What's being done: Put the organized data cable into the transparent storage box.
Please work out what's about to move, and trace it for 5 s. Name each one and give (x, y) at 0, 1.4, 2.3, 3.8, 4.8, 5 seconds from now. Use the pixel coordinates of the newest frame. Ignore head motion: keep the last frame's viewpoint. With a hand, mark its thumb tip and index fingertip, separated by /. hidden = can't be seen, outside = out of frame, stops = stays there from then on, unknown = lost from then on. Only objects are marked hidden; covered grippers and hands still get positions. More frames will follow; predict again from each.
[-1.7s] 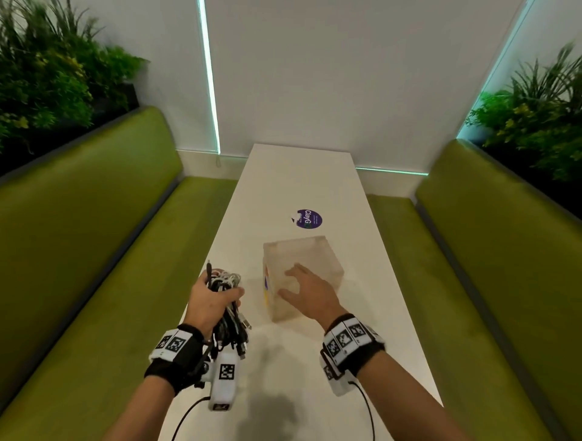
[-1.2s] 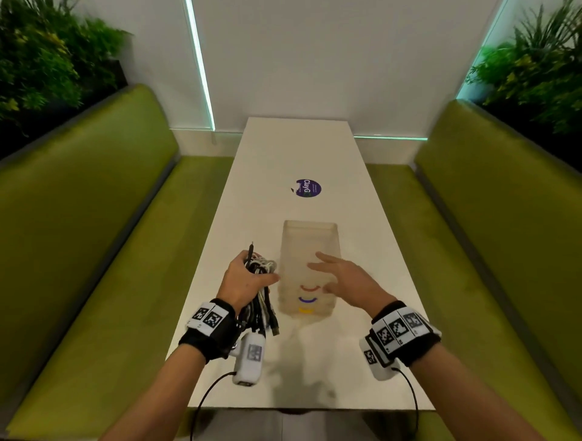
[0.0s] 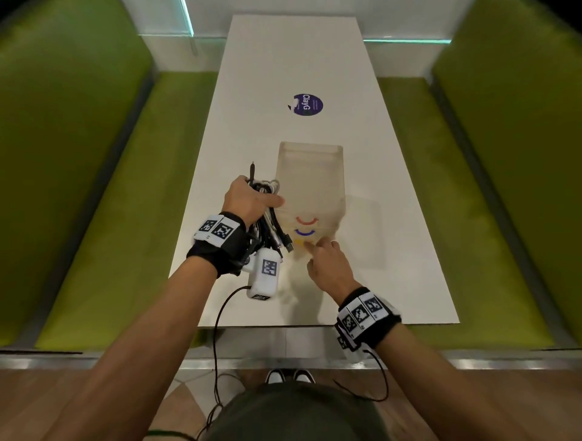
bundle of black and white data cables: (266, 215) (266, 215) (290, 248) (298, 246) (291, 255) (295, 254)
clear drawer with yellow handle: (305, 242) (304, 251) (306, 273) stops
left hand: (285, 200)/(261, 189) (288, 197)/(264, 191) (309, 224)/(294, 208) (293, 273)/(286, 238) (277, 271)/(283, 235) (272, 241)/(266, 209)
right hand: (315, 263)/(305, 241) (306, 276)/(299, 270) (278, 262)/(282, 223) (306, 260)/(328, 231) (294, 257)/(296, 241) (295, 263)/(296, 240)

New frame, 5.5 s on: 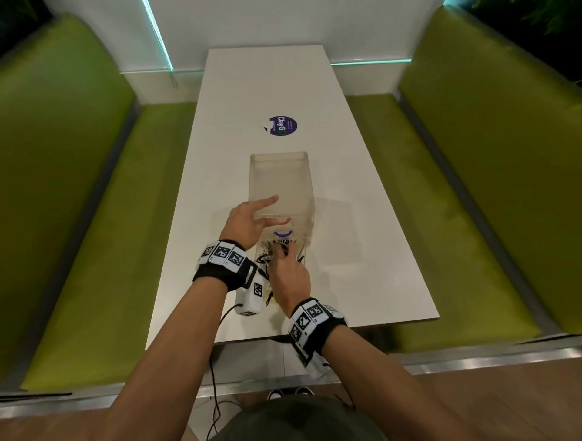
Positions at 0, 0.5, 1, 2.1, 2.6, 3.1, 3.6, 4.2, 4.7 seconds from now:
bundle of black and white data cables: (277, 255) (276, 266) (277, 264) (273, 263) (269, 266) (269, 266) (276, 267) (271, 262) (283, 259)
left hand: (276, 217)/(276, 194) (265, 259)/(238, 232) (272, 280)/(269, 274) (262, 286)/(269, 267) (257, 304)/(261, 283) (264, 292)/(260, 289) (268, 242)/(241, 198) (271, 230)/(277, 200) (270, 230)/(277, 200)
right hand: (278, 266)/(277, 254) (291, 283)/(280, 250) (292, 298)/(290, 270) (283, 287)/(286, 291) (267, 302)/(275, 297) (265, 311)/(276, 265) (272, 302)/(266, 268) (281, 293)/(276, 256) (256, 278)/(260, 280)

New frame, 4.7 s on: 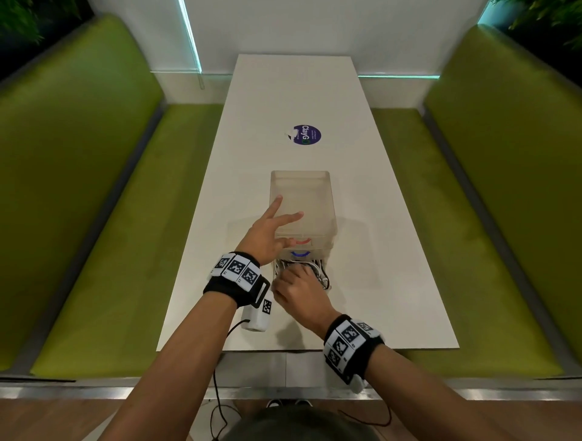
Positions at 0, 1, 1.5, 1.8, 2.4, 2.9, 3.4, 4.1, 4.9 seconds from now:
clear drawer with yellow handle: (300, 276) (300, 276) (300, 276) (300, 276) (300, 276) (300, 276) (300, 276) (300, 276) (299, 262)
right hand: (273, 290)/(277, 291) (305, 299)/(288, 278) (305, 286)/(295, 273) (302, 288)/(296, 267) (303, 289)/(300, 273) (321, 284)/(315, 280) (325, 293)/(320, 281) (283, 295)/(276, 283) (293, 281)/(284, 277)

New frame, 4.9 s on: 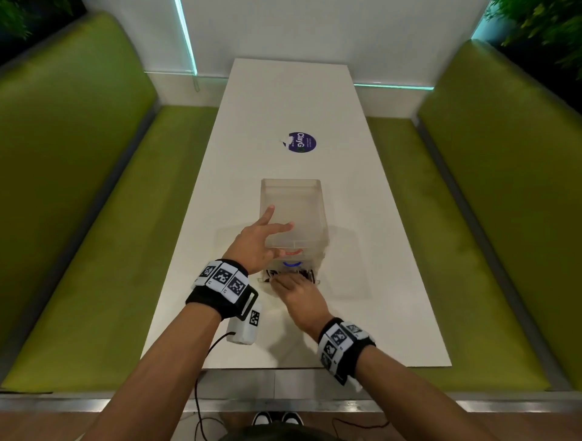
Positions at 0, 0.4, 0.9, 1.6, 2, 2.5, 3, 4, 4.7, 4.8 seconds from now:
bundle of black and white data cables: (291, 275) (278, 275) (289, 277) (276, 277) (282, 274) (283, 271) (296, 273) (285, 276) stops
left hand: (281, 252)/(292, 222) (283, 251)/(292, 222) (284, 254)/(292, 223) (284, 253)/(293, 222) (284, 253)/(293, 223) (282, 251)/(293, 223) (281, 271)/(241, 210) (277, 279)/(270, 280) (274, 275)/(271, 275) (274, 275)/(272, 275)
right hand: (285, 295)/(275, 291) (287, 288)/(282, 280) (288, 307)/(287, 296) (289, 285)/(286, 280) (293, 299)/(287, 285) (292, 299)/(287, 291) (311, 286)/(326, 255) (300, 290)/(299, 275) (293, 312)/(289, 291) (295, 308)/(289, 290)

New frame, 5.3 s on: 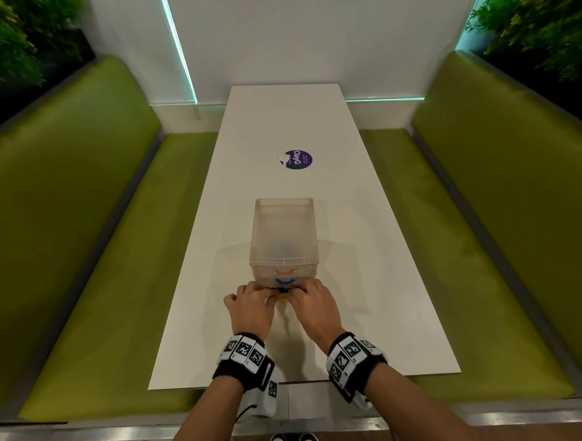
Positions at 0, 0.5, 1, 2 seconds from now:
left hand: (276, 294)/(278, 296) (280, 291)/(250, 282) (280, 294)/(258, 274) (275, 305)/(265, 276)
right hand: (289, 307)/(293, 306) (296, 297)/(304, 270) (278, 288)/(304, 263) (286, 297)/(306, 276)

